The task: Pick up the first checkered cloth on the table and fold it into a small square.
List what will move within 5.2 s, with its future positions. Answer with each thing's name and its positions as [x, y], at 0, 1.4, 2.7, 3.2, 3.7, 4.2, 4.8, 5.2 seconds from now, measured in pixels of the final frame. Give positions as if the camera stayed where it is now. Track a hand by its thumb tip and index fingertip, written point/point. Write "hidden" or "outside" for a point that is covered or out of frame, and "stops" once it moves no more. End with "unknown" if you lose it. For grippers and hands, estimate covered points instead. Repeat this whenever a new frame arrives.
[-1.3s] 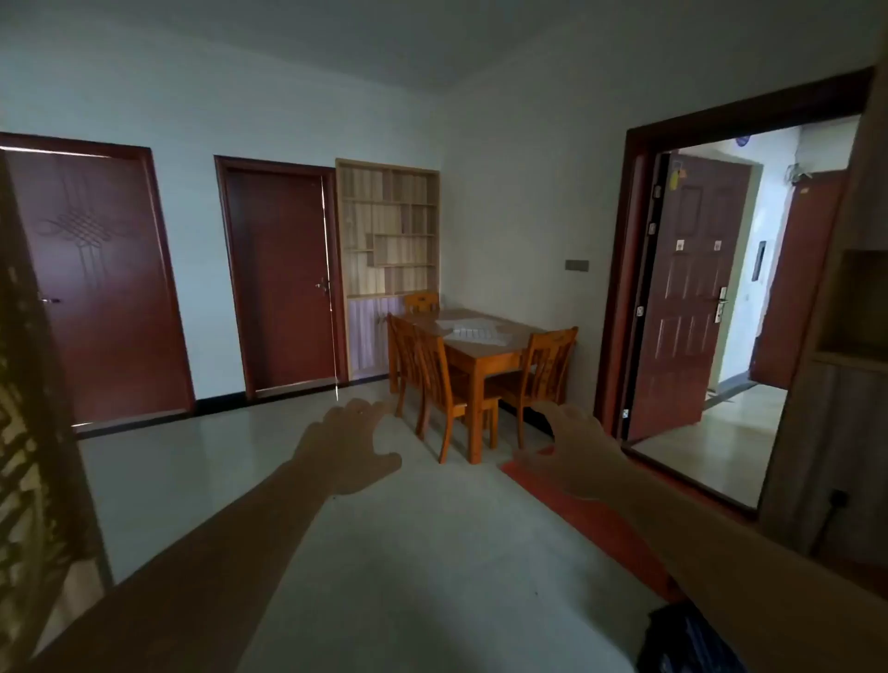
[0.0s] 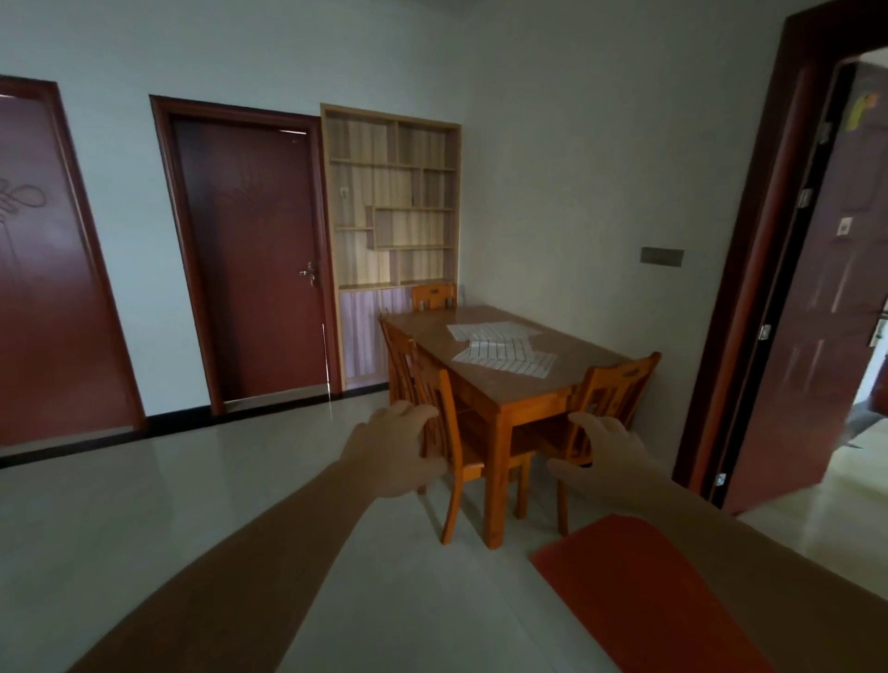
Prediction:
white checkered cloth: [499, 348] [499, 348] [499, 348] [501, 349] [498, 335] [501, 305] [520, 292] [521, 291]
left hand: [452, 459]/[439, 406] [492, 310]/[489, 298] [495, 351]/[489, 340] [489, 345]/[487, 347] [487, 329]/[486, 329] [496, 305]/[495, 304] [514, 285]/[514, 284] [505, 274]/[505, 275]
right hand: [544, 459]/[570, 410] [525, 308]/[534, 297] [505, 350]/[509, 340] [507, 348]/[510, 344] [511, 331]/[513, 332] [506, 294]/[506, 293] [531, 287]/[534, 288] [539, 269]/[543, 279]

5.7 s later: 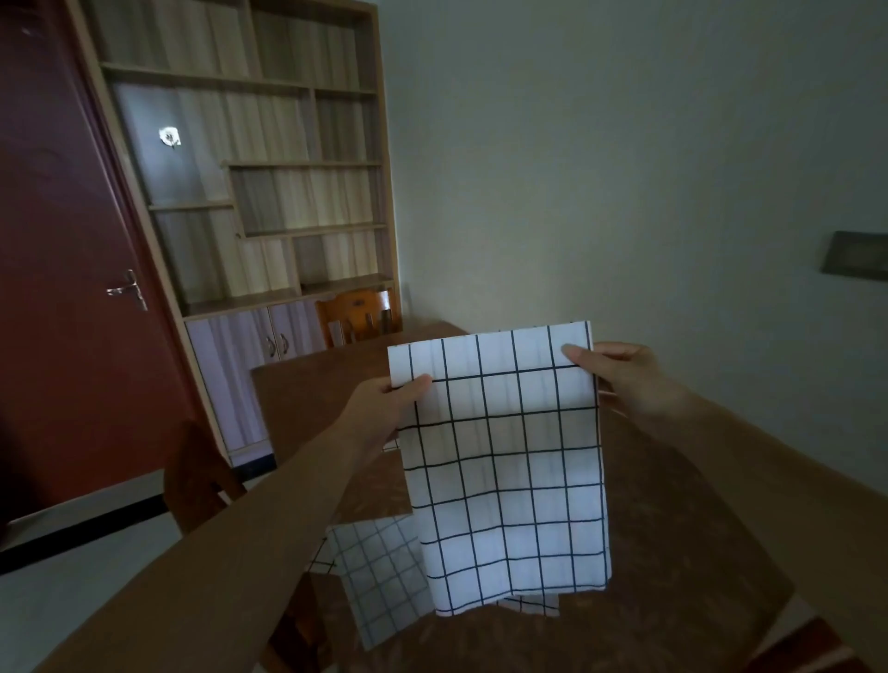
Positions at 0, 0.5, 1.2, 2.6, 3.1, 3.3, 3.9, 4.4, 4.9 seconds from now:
white checkered cloth: [506, 465] [481, 437] [490, 464] [476, 498] [457, 491] [458, 478] [434, 472] [417, 471] [424, 483]
left hand: [426, 378]/[436, 380] [400, 354]/[419, 369] [406, 408]/[411, 431] [487, 416]/[489, 415] [443, 421]/[435, 433] [436, 419]/[434, 420] [446, 388]/[422, 412] [433, 380]/[447, 371] [428, 373]/[453, 389]
right hand: [560, 348]/[572, 368] [552, 326]/[556, 346] [527, 372]/[517, 376] [477, 432]/[474, 409] [486, 417]/[481, 393] [499, 402]/[500, 404] [452, 386]/[447, 379] [441, 372]/[430, 365] [465, 371]/[467, 384]

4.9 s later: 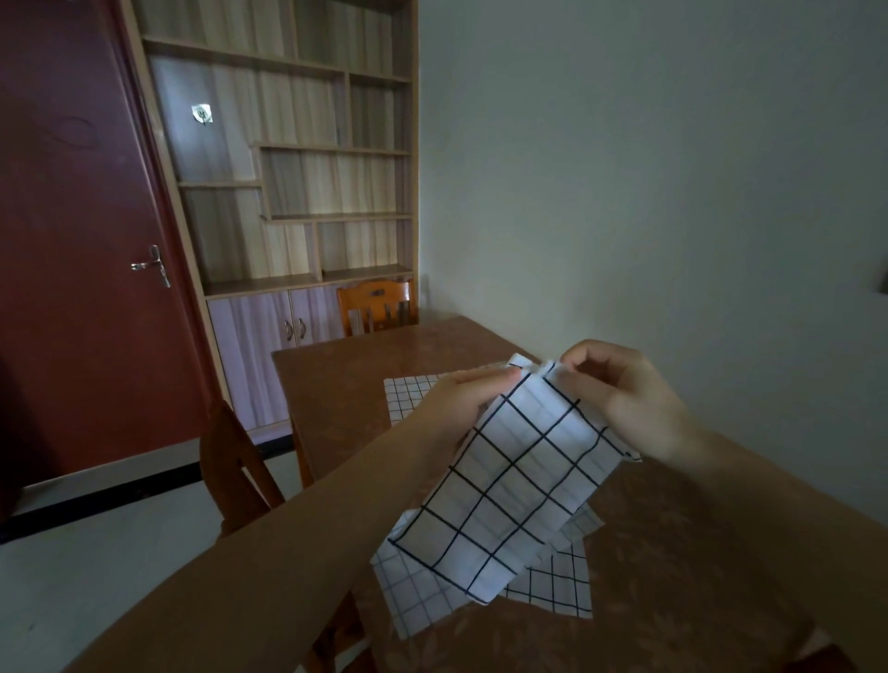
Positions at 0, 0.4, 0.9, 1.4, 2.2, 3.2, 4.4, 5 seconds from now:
white checkered cloth: [511, 482] [526, 474] [517, 485] [513, 471] [534, 448] [550, 425] [577, 404] [560, 431]
left hand: [515, 370]/[535, 388] [538, 383]/[545, 401] [531, 376]/[537, 404] [515, 367]/[523, 382] [479, 366]/[486, 363] [526, 310]/[520, 339] [541, 388]/[540, 397] [501, 382]/[511, 371]
right hand: [553, 371]/[555, 385] [540, 383]/[541, 408] [538, 371]/[586, 403] [546, 387]/[598, 417] [595, 348]/[590, 350] [603, 347]/[634, 400] [633, 326]/[659, 388] [627, 393]/[614, 399]

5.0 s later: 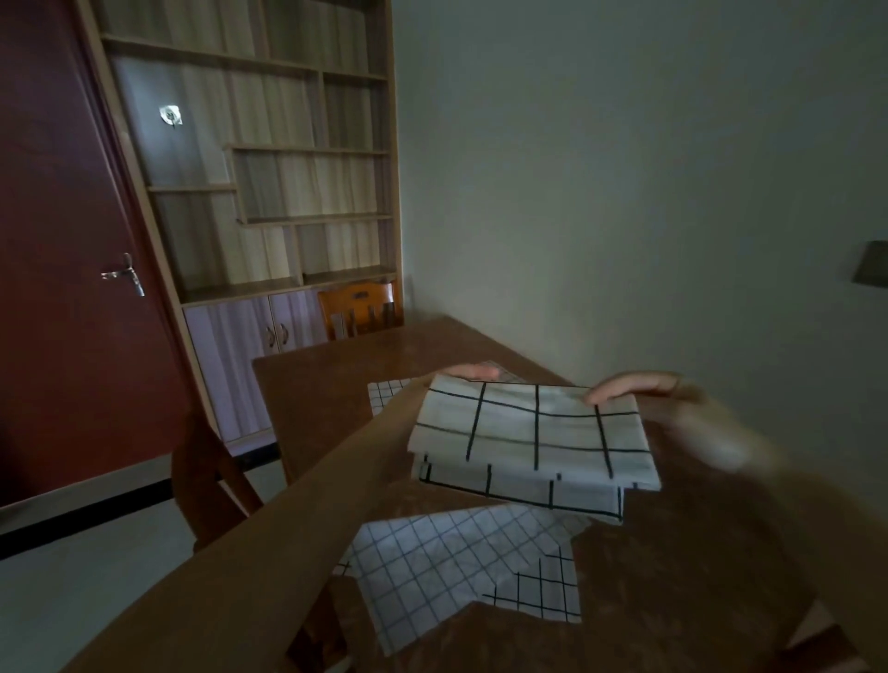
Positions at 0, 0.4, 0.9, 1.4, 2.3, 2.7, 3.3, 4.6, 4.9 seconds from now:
white checkered cloth: [534, 441] [552, 418] [590, 472] [579, 471] [534, 425] [544, 411] [544, 467] [544, 438] [545, 448]
left hand: [474, 390]/[485, 378] [480, 367]/[506, 396] [531, 438]/[533, 419] [535, 408]/[512, 429] [480, 321]/[458, 362] [475, 357]/[476, 390] [551, 418]/[514, 445] [486, 380]/[515, 419] [507, 413]/[498, 440]
right hand: [601, 401]/[588, 407] [641, 382]/[616, 397] [559, 358]/[571, 395] [536, 361]/[547, 390] [592, 377]/[642, 436] [612, 339]/[619, 381] [581, 343]/[627, 399] [607, 421]/[575, 437] [609, 438]/[568, 409]

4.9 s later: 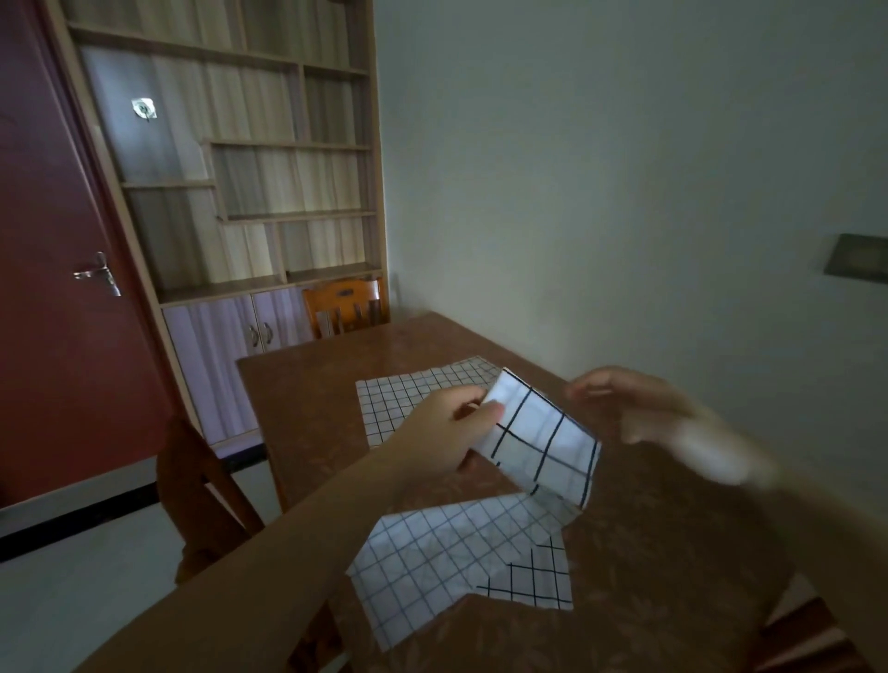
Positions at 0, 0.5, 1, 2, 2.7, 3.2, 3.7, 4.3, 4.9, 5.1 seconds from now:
white checkered cloth: [538, 438] [558, 480] [516, 431] [755, 529] [778, 507] [683, 480] [681, 545] [695, 580] [698, 574] [700, 573]
left hand: [501, 405]/[492, 431] [523, 408]/[504, 449] [472, 370]/[461, 423] [779, 585]/[787, 594] [792, 525]/[797, 533] [701, 478]/[697, 488] [712, 554]/[694, 543] [716, 584]/[704, 581] [721, 577]/[698, 574] [715, 569]/[687, 564]
right hand: [601, 426]/[561, 399] [524, 372]/[570, 420] [521, 376]/[571, 426] [849, 589]/[821, 584] [839, 507]/[832, 528] [728, 464]/[728, 480] [721, 521]/[718, 532] [735, 559]/[726, 557] stops

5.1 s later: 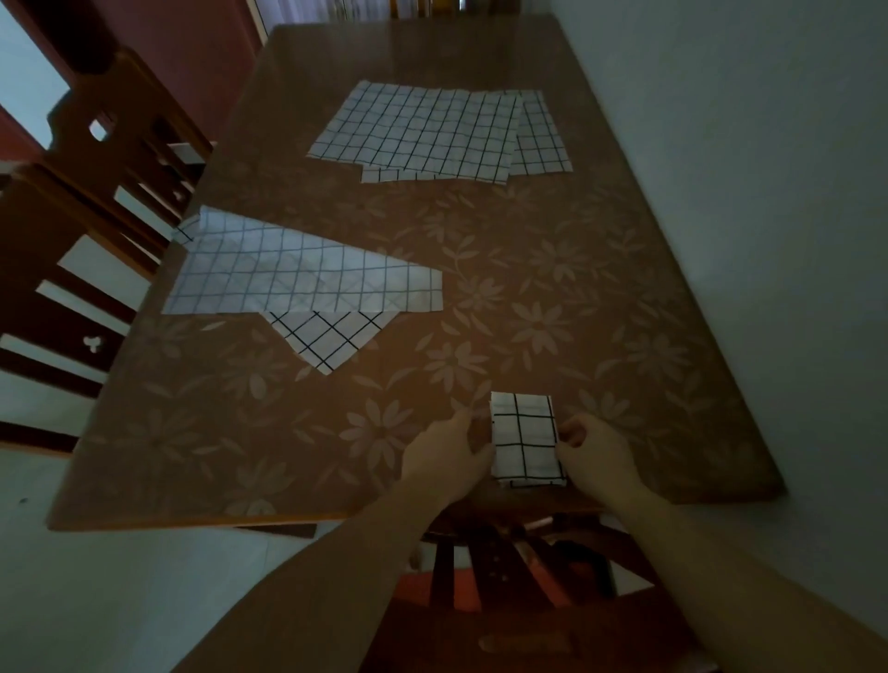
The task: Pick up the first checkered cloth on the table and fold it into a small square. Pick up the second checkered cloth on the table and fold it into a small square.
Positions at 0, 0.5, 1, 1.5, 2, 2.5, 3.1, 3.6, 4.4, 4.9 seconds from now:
white checkered cloth: [302, 280] [302, 280] [302, 280] [302, 280] [302, 280] [305, 284] [300, 285] [255, 266] [15, 118] [89, 106]
left hand: [495, 438]/[480, 415] [295, 347]/[302, 294] [68, 263]/[93, 209] [106, 220]/[134, 183] [226, 277]/[250, 253] [258, 277]/[272, 268] [257, 291]/[277, 269] [223, 197]/[216, 214] unknown
right hand: [558, 442]/[558, 438] [413, 359]/[478, 318] [185, 271]/[252, 220] [179, 241]/[237, 210] [264, 279]/[312, 261] [298, 291]/[319, 282] [279, 288]/[318, 278] [242, 201]/[278, 205] outside outside/[7, 13]

